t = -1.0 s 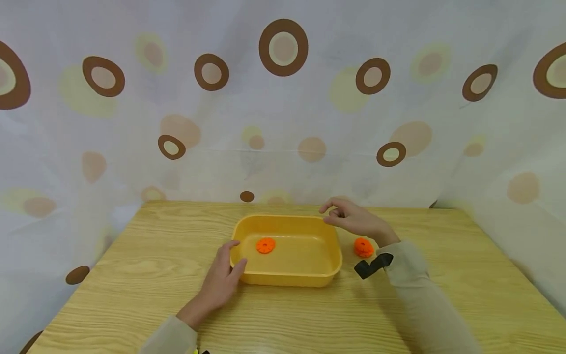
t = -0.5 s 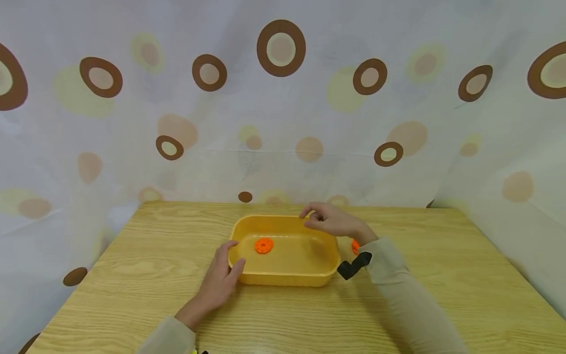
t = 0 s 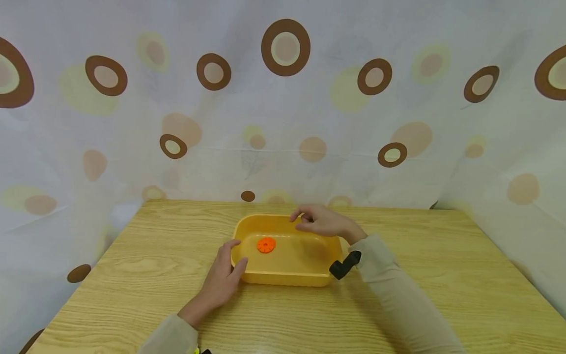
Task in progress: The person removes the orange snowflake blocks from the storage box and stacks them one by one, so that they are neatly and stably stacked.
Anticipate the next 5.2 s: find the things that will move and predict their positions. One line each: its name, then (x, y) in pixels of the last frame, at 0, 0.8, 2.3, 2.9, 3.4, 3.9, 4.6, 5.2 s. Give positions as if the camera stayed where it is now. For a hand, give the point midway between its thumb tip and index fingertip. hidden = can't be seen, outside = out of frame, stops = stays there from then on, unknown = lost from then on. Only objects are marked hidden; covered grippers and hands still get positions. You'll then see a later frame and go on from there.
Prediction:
right hand: (299, 222) (287, 225) (272, 242) stops

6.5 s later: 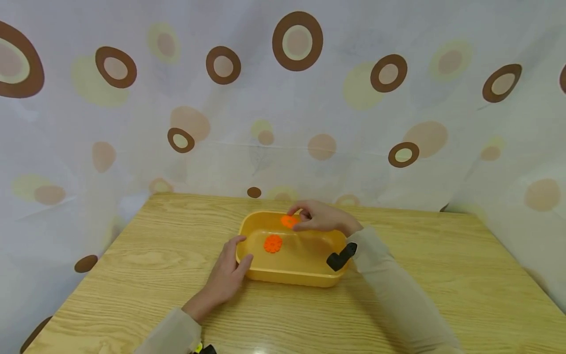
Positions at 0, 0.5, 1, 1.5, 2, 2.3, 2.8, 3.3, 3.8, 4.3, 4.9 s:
orange snowflake block: (289, 221) (304, 224) (315, 225) (330, 226) (351, 223) (358, 221) (367, 230) (372, 238) (371, 241) (371, 244) (371, 246)
right hand: (295, 221) (309, 223) (319, 224) (334, 226) (354, 223) (361, 222) (371, 231) (375, 237) (375, 239) (375, 242) (374, 238)

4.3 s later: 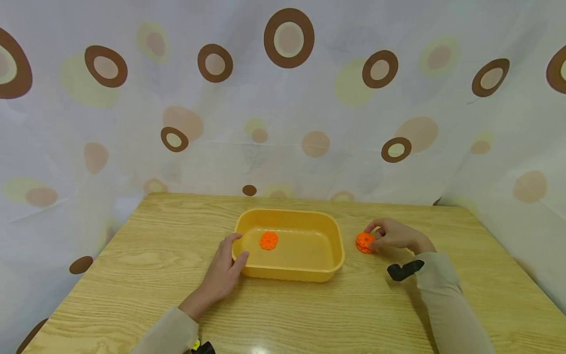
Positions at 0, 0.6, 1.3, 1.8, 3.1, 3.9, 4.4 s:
right hand: (370, 237) (369, 233) (362, 226) (356, 220) (317, 217) (295, 216) (285, 225)

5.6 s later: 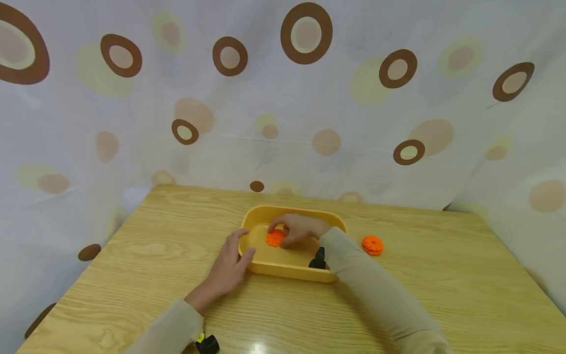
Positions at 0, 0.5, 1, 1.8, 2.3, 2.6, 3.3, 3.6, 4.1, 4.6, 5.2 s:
orange snowflake block: (275, 238) (277, 240) (276, 239) (277, 225) (291, 218) (304, 219) (335, 225) (343, 227) (365, 224) (377, 229) (374, 239)
right hand: (283, 237) (285, 240) (284, 238) (285, 225) (298, 219) (310, 219) (340, 225) (347, 228) (369, 226) (379, 230) (378, 239)

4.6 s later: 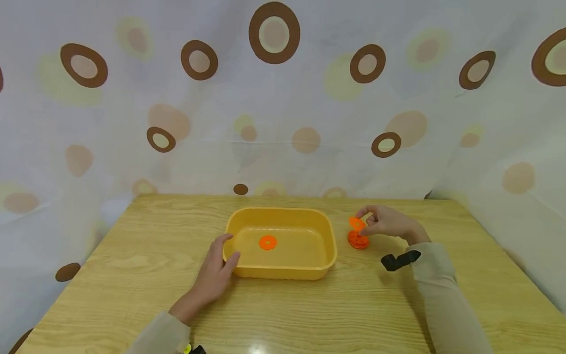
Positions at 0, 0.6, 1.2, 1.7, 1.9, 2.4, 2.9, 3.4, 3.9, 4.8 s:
orange snowflake block: (357, 223) (356, 233) stops
right hand: (361, 224) (362, 233) (362, 234) (365, 232) (362, 227) (351, 218) (338, 214) (321, 209) (308, 206) (286, 208)

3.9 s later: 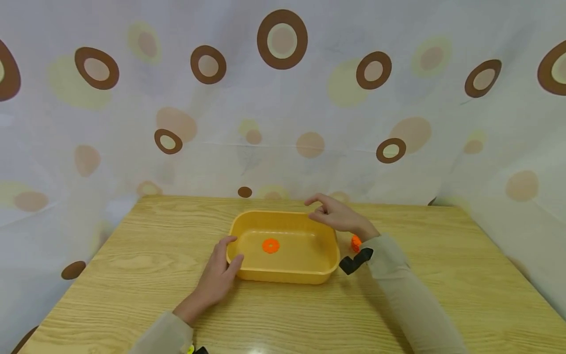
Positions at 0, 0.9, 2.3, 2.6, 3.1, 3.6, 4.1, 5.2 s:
orange snowflake block: (271, 246) (271, 246) (271, 246) (271, 246) (271, 246) (274, 250) (268, 246) (275, 224)
right hand: (312, 210) (291, 211) (274, 238) (278, 241) (279, 243) (281, 247) (283, 245) (285, 222)

